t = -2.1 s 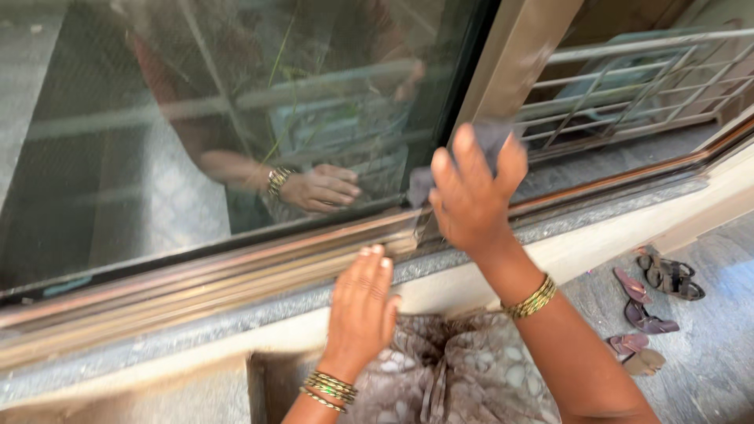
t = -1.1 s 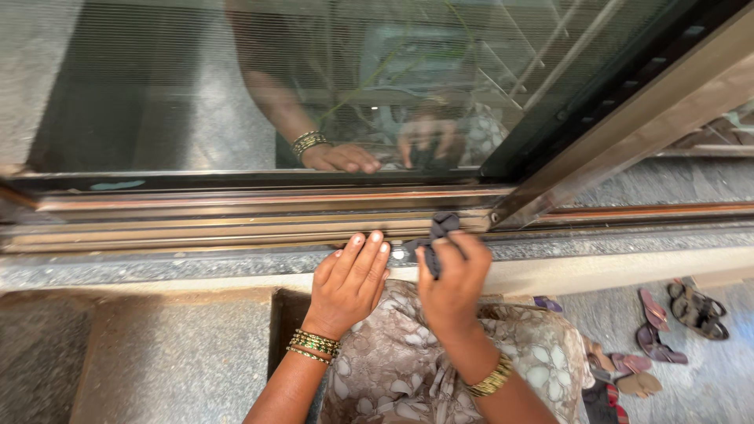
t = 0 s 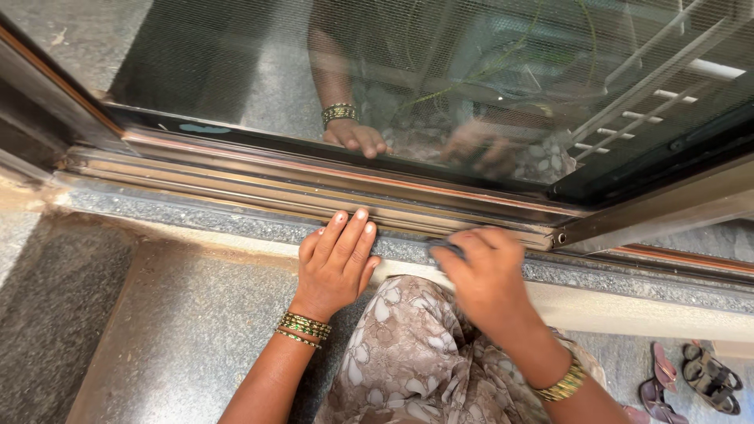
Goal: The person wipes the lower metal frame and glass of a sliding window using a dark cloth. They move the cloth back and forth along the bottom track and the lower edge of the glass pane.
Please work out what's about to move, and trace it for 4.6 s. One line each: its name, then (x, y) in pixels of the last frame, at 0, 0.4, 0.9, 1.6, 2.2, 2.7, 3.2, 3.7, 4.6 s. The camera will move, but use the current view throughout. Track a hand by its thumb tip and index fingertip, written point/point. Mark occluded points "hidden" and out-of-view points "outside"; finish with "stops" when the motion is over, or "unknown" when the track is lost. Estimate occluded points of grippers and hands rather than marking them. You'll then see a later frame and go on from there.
dark grey cloth: (454, 251) (474, 258) (332, 241) (316, 242) (276, 240) (242, 231) (117, 215) hidden hidden
left hand: (376, 255)/(370, 224) (358, 260)/(343, 223) (317, 259)/(308, 223) (283, 255)/(257, 215) (269, 254)/(227, 210) (230, 249)/(183, 204) (88, 267)/(64, 206) outside (50, 221)/(4, 161)
right hand: (450, 264)/(437, 252) (468, 264)/(457, 260) (323, 260)/(311, 243) (309, 255)/(295, 242) (272, 254)/(257, 237) (240, 246)/(226, 230) (117, 236)/(101, 215) outside (95, 213)/(76, 190)

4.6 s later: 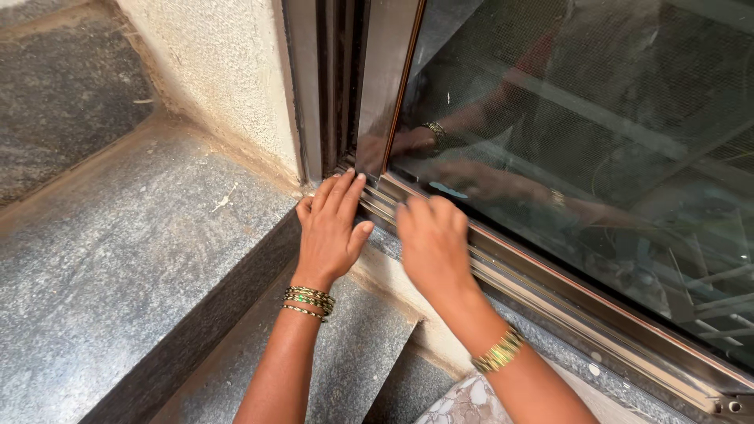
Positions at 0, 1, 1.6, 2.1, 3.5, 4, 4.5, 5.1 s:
dark grey cloth: hidden (438, 211) (470, 232) (542, 272) (739, 375) (698, 346) (750, 376) (639, 310)
left hand: (385, 225)/(366, 177) (428, 243)/(397, 171) (432, 219)/(425, 173) (444, 221)/(439, 174) (611, 300)/(627, 258) (633, 311)/(660, 276) (615, 301)/(642, 270) (599, 286)/(610, 241)
right hand: (406, 229)/(402, 210) (432, 248)/(427, 238) (475, 265)/(467, 241) (529, 298)/(524, 276) (724, 388)/(745, 371) (687, 352)/(698, 344) (733, 386)/(742, 368) (623, 320)/(632, 305)

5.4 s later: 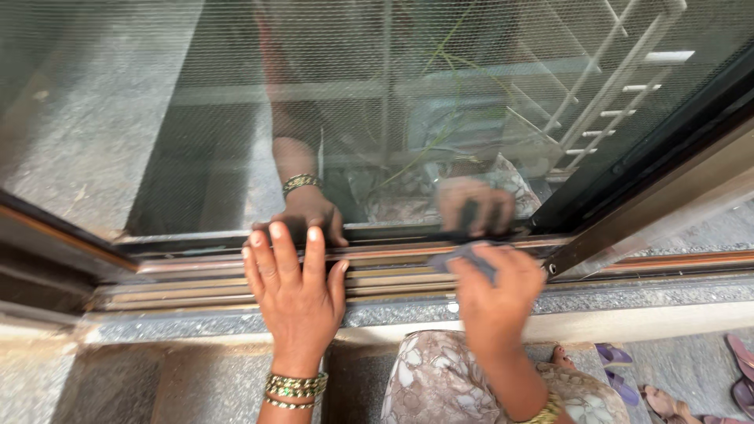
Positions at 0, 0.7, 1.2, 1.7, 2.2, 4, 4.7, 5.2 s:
dark grey cloth: (468, 259) (375, 262) (465, 258) (483, 299) (528, 294) outside outside hidden
left hand: (343, 262)/(313, 228) (339, 260)/(318, 226) (340, 261)/(320, 228) (419, 281)/(411, 246) (459, 283)/(437, 240) (564, 340)/(553, 280) (649, 273)/(672, 228) outside
right hand: (462, 273)/(454, 259) (366, 275)/(358, 263) (459, 271)/(449, 258) (472, 316)/(471, 297) (509, 298)/(515, 290) outside outside unknown

